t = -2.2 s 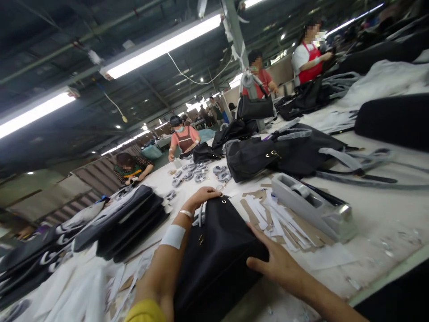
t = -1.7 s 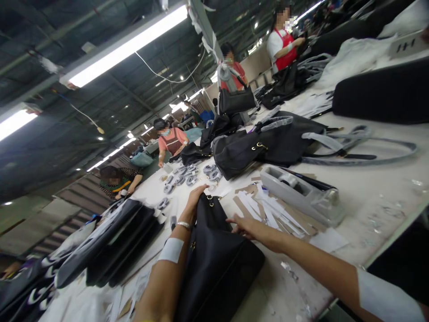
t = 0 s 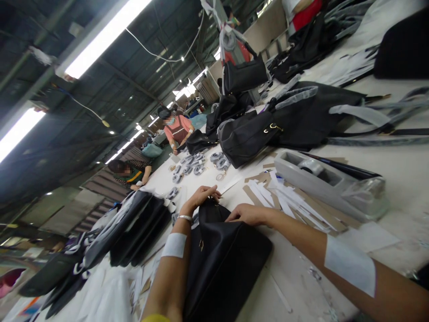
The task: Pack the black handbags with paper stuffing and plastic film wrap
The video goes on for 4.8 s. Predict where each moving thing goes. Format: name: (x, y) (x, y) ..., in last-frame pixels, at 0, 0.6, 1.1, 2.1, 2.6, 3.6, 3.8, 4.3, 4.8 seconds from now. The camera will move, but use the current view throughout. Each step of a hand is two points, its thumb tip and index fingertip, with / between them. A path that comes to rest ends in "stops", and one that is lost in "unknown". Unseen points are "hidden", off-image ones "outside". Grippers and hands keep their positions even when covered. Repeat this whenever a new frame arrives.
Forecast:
black handbag with wrapped handles: (223, 264) (218, 265) (218, 265) (222, 272) (217, 279) (217, 277) (214, 281) (218, 254) (225, 237)
left hand: (218, 186)/(221, 199) (204, 221)/(201, 204) (217, 229)/(210, 211) (228, 231)/(218, 210) (233, 229)/(220, 208) (236, 207)/(229, 215) (235, 206)/(228, 217) (212, 201)/(218, 211) (209, 203)/(216, 215)
right hand: (228, 228)/(225, 227) (225, 230)/(219, 227) (225, 201)/(214, 207) (230, 225)/(222, 201) (221, 223)/(230, 206) (236, 230)/(244, 238) (233, 231)/(232, 231) (265, 258)/(240, 242) unknown

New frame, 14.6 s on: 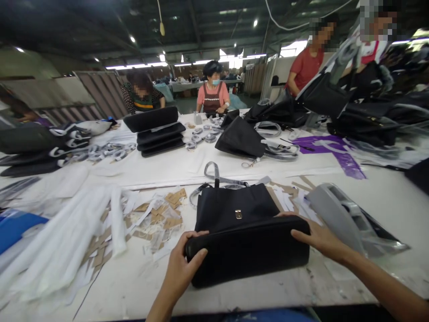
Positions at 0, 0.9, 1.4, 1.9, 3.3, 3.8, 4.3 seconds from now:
black handbag with wrapped handles: (247, 234) (252, 241) (249, 239) (248, 242) (267, 253) (293, 202) (238, 221)
left hand: (203, 246)/(199, 240) (204, 235)/(200, 238) (206, 229)/(201, 235) (205, 232)/(202, 233) (265, 276)/(241, 254) (258, 217)/(234, 220) (238, 228)/(244, 218)
right hand: (290, 228)/(279, 216) (290, 230)/(289, 228) (284, 222)/(284, 220) (286, 223)/(283, 222) unknown

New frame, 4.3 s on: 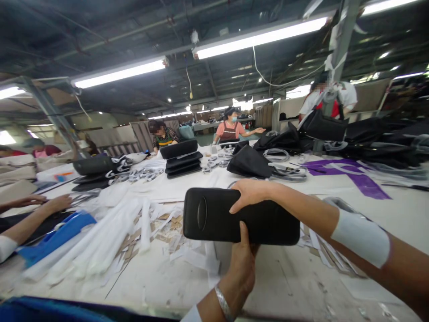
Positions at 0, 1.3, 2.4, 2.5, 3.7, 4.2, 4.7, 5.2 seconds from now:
black handbag with wrapped handles: (240, 216) (243, 229) (217, 220) (217, 219) (254, 224) (254, 237) (256, 241) (254, 241)
left hand: (241, 223)/(249, 222) (222, 260)/(212, 244) (205, 243)/(204, 231) (204, 234)/(201, 223) (221, 246)/(218, 249) (214, 239)/(210, 243) (216, 232)/(209, 227) (255, 248)/(255, 231)

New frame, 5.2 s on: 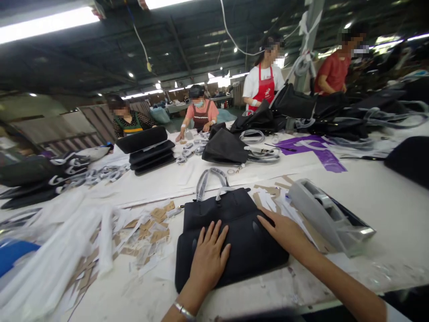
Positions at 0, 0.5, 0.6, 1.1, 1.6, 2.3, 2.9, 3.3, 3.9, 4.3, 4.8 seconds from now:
black handbag with wrapped handles: (229, 237) (229, 236) (228, 239) (220, 231) (225, 231) (231, 231) (240, 233) (238, 241) (234, 242) (236, 241) (240, 238)
translucent plastic film strip: hidden hidden hidden hidden (102, 235) (90, 250) (14, 300) (223, 198) (215, 218) (266, 225) (268, 229)
left hand: (230, 245)/(230, 226) (231, 245)/(229, 226) (231, 246)/(228, 226) (230, 247)/(225, 228) (116, 236)/(105, 229) (102, 249)/(109, 257) (60, 190)/(78, 191) (208, 211)/(212, 200) (214, 210)/(215, 221) (218, 221)/(221, 217) (190, 256)/(184, 238)
right hand: (263, 216)/(261, 209) (252, 245)/(245, 223) (247, 241)/(240, 221) unknown

